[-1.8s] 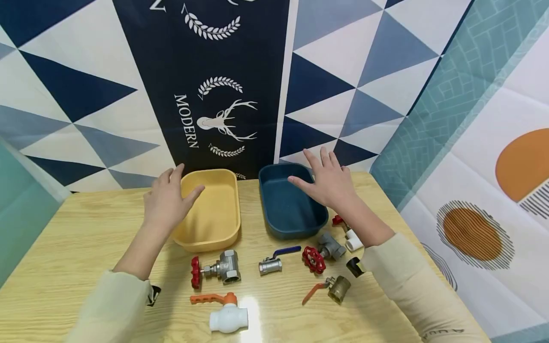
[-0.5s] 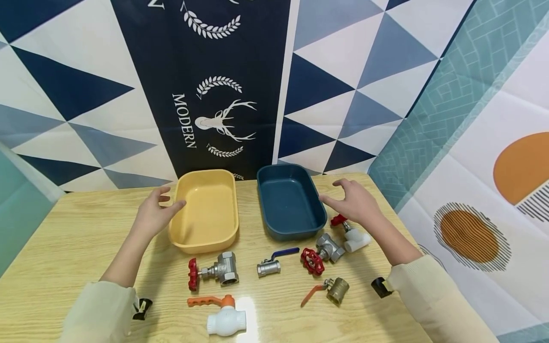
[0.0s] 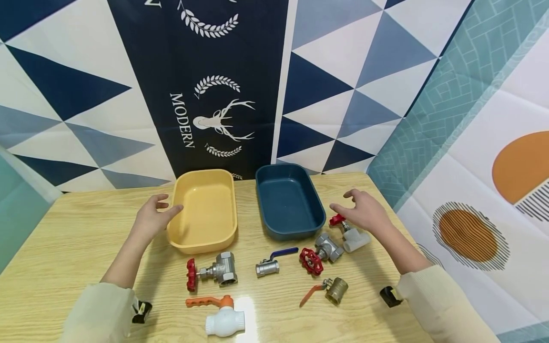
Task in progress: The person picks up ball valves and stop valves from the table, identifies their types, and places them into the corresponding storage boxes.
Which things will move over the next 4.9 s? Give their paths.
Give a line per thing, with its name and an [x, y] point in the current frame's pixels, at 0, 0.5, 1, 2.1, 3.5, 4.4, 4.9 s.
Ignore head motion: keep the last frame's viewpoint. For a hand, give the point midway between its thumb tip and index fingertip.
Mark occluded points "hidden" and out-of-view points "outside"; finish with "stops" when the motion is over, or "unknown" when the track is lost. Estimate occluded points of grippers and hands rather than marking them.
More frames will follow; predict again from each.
white stop valve with red handwheel: [350, 232] [350, 232] [350, 232] [349, 230] [349, 230] [352, 224] [352, 221]
left hand: [183, 200] [181, 205] [182, 208] [180, 212] stops
right hand: [347, 201] [356, 210] [360, 222] [355, 233] [357, 231] [359, 226] [360, 223]

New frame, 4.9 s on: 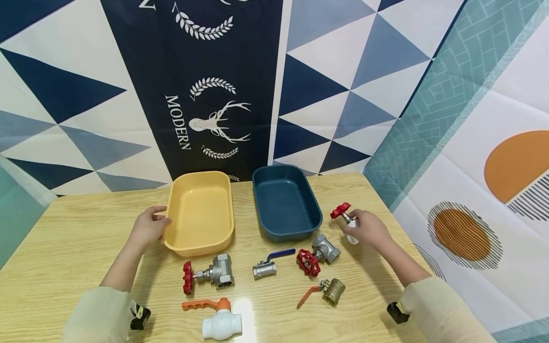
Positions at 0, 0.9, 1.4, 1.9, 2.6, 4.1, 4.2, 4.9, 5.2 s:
white stop valve with red handwheel: [348, 221] [347, 213] [343, 208] [337, 204] [328, 201] [305, 197] [304, 197] [291, 196] [287, 197]
right hand: [356, 223] [355, 215] [352, 210] [345, 206] [336, 203] [313, 199] [311, 199] [298, 197] [294, 198]

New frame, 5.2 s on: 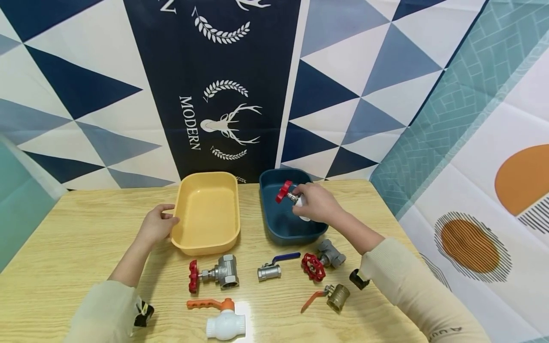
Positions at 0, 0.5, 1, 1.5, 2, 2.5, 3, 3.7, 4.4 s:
white stop valve with red handwheel: [295, 200] [291, 199] [283, 198] [277, 197] [272, 197] [268, 197] [262, 196] [254, 195] [246, 194]
right hand: [302, 202] [298, 201] [290, 200] [284, 199] [280, 199] [275, 198] [269, 198] [260, 198] [253, 197]

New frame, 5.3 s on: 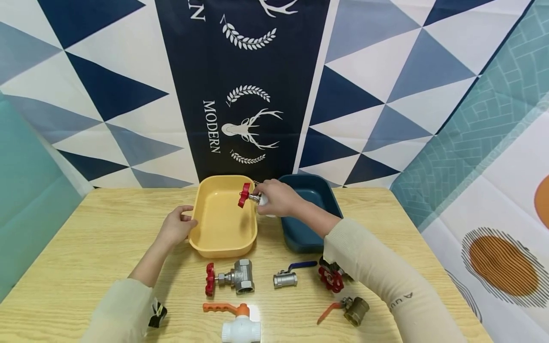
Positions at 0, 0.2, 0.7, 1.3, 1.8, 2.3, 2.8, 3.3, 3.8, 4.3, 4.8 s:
white stop valve with red handwheel: [258, 198] [258, 198] [254, 197] [249, 196] [245, 198] [241, 198] [238, 199] [234, 199] [231, 199] stops
right hand: [265, 201] [264, 201] [261, 200] [257, 200] [252, 201] [248, 202] [245, 202] [242, 202] [238, 202] stops

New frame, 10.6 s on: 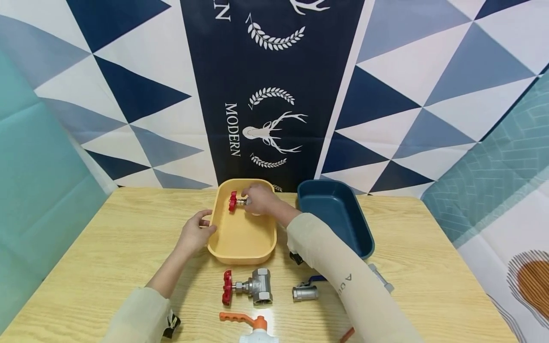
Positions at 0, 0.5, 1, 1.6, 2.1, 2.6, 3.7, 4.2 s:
right hand: [253, 202] [256, 196] [263, 195] [273, 196] [281, 200] [291, 201] [320, 209] [335, 215]

